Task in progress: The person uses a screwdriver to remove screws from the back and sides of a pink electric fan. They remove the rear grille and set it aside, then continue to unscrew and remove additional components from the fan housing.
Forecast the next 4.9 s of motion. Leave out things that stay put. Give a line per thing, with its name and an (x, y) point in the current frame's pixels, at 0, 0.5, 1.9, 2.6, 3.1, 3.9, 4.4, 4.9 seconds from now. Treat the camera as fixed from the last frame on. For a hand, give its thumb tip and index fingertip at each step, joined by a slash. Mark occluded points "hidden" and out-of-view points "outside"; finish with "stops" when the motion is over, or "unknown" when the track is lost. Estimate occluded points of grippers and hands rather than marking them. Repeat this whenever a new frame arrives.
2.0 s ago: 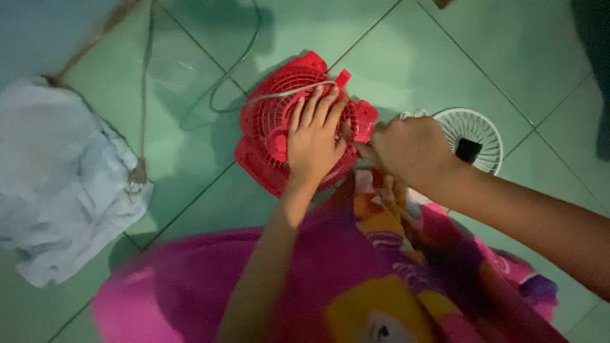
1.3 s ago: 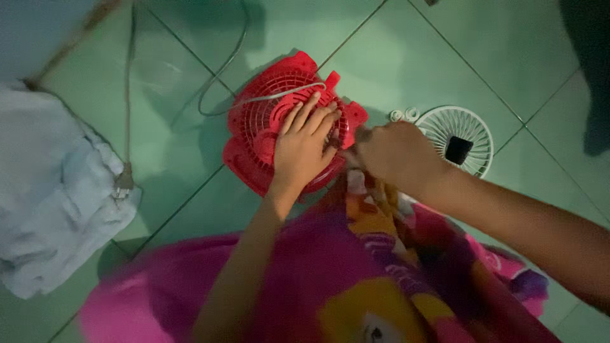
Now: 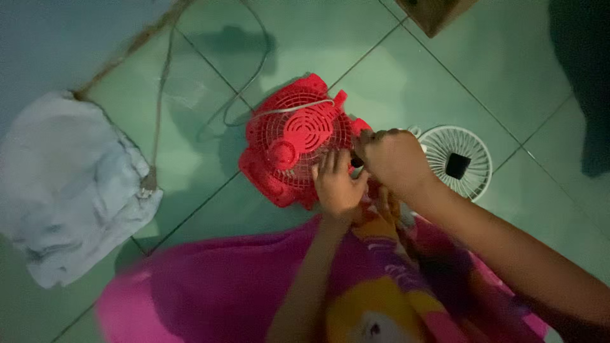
screwdriver with black and orange handle: (357, 161) (348, 160) (359, 162) (356, 160) (363, 156) (376, 149) hidden hidden
left hand: (370, 166)/(346, 153) (365, 167)/(353, 160) (365, 172)/(349, 158) (372, 167)/(349, 144) (358, 174)/(345, 164) (386, 155)/(375, 104) (373, 130)/(374, 143) (396, 159)/(394, 170)
right hand: (371, 155)/(375, 149) (362, 169)/(356, 154) (386, 162)/(383, 158) (366, 161)/(376, 153) (373, 168)/(339, 166) (383, 168)/(367, 137) (359, 176)/(368, 147) (356, 179)/(362, 159)

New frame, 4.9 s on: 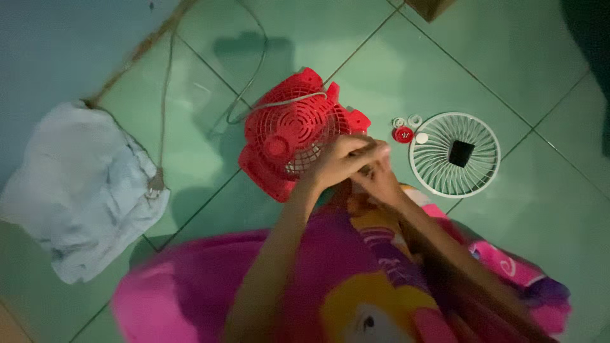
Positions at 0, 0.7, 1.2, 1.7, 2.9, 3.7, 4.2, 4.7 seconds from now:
screwdriver with black and orange handle: hidden hidden hidden (360, 154) (342, 137) (344, 142) (356, 139) (348, 139)
left hand: (380, 150)/(382, 161) (395, 141)/(373, 163) (379, 134)/(374, 155) (391, 139)/(359, 160) (361, 126)/(358, 143) (358, 143)/(342, 137) (352, 130)/(365, 122) (360, 136)/(360, 127)
right hand: (353, 172)/(357, 152) (346, 163)/(344, 150) (341, 172)/(343, 160) (341, 165)/(345, 148) (346, 163)/(350, 142) (366, 189)/(363, 161) (364, 183)/(363, 154) (366, 186)/(364, 156)

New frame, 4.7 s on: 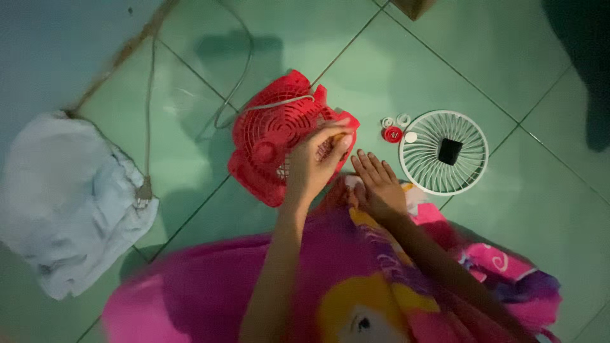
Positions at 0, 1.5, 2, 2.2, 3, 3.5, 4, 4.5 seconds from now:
screwdriver with black and orange handle: (337, 141) (346, 140) (344, 142) (333, 143) (349, 142) (336, 145) (342, 154) (352, 148)
left hand: (349, 138)/(349, 128) (341, 138)/(355, 134) (365, 144)/(344, 140) (360, 140)/(327, 136) (355, 151)/(359, 123) (354, 147)/(335, 132) (360, 153)/(334, 145) (364, 153)/(346, 142)
right hand: (358, 186)/(355, 156) (426, 187)/(410, 160) (385, 168)/(388, 161) (358, 172)/(363, 146) (347, 161)/(344, 139) (340, 167)/(342, 152) (339, 167)/(344, 153) (350, 170)/(345, 149)

